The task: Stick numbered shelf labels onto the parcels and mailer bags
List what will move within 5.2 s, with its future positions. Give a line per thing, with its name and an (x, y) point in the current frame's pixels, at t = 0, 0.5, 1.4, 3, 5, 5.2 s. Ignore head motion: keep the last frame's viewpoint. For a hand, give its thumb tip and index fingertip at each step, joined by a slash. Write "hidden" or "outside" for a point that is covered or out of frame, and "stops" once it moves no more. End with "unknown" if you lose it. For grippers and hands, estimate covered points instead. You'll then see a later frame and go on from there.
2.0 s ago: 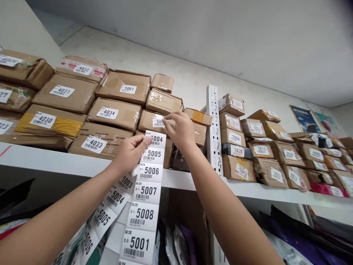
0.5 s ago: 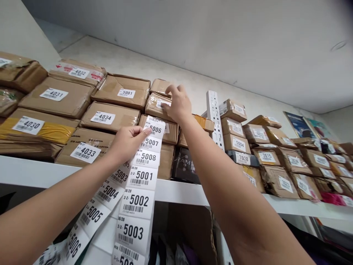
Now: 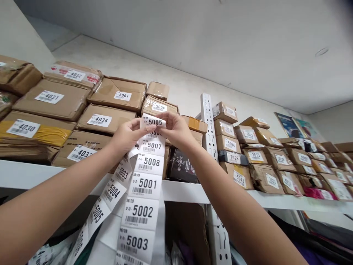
long strips of numbered labels: (145, 190) (144, 194) (142, 173) (184, 254) hidden hidden
label 5005: (154, 122) (154, 126) (157, 88) (160, 89) stops
label 5006: (153, 135) (152, 140) (141, 127) (186, 204) hidden (196, 182)
label 5007: (152, 147) (150, 155) (151, 146) (183, 228) hidden hidden
label 5008: (149, 164) (148, 174) (144, 161) (184, 263) hidden hidden
label 2-2-5001: (146, 185) (143, 199) (141, 180) outside hidden hidden
left hand: (158, 127)/(154, 126) (160, 128)/(156, 126) (147, 126)/(143, 135) (187, 196)/(171, 211) unknown
right hand: (152, 129)/(155, 120) (156, 125)/(157, 123) (162, 84)/(160, 84) (187, 208)/(188, 202) unknown

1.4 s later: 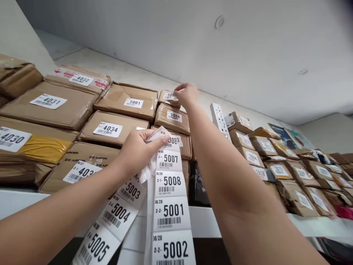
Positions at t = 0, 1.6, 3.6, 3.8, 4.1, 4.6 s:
long strips of numbered labels: (170, 202) outside hidden hidden hidden outside
label 5006: (164, 138) (237, 250) hidden (237, 211) (212, 187) (223, 192)
label 5007: (169, 160) outside hidden hidden hidden outside
label 5008: (169, 183) outside hidden hidden hidden outside
label 2-2-5001: (171, 213) outside hidden hidden hidden hidden
left hand: (171, 136)/(165, 147) (233, 235)/(212, 261) unknown
right hand: (176, 92)/(174, 92) (244, 260)/(236, 245) unknown

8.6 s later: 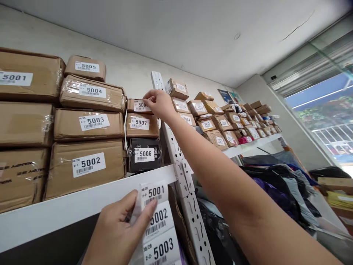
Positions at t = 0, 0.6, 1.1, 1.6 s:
long strips of numbered labels: (101, 211) (68, 198) (52, 199) (57, 190)
right hand: (145, 100)/(143, 101) (149, 104)/(143, 104) (148, 101)/(147, 84) (154, 96)/(148, 99)

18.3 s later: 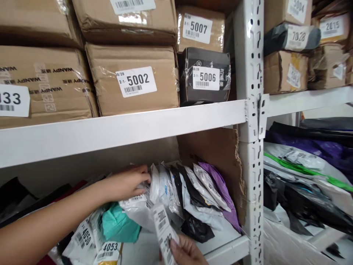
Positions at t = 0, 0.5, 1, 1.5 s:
long strips of numbered labels: (171, 232) (196, 239) (207, 250) (219, 264)
white plastic mailer bag: (138, 202) (139, 191) stops
left hand: (145, 190)/(147, 189) (181, 253)/(180, 234) (185, 242)/(187, 241) (193, 221)/(194, 210)

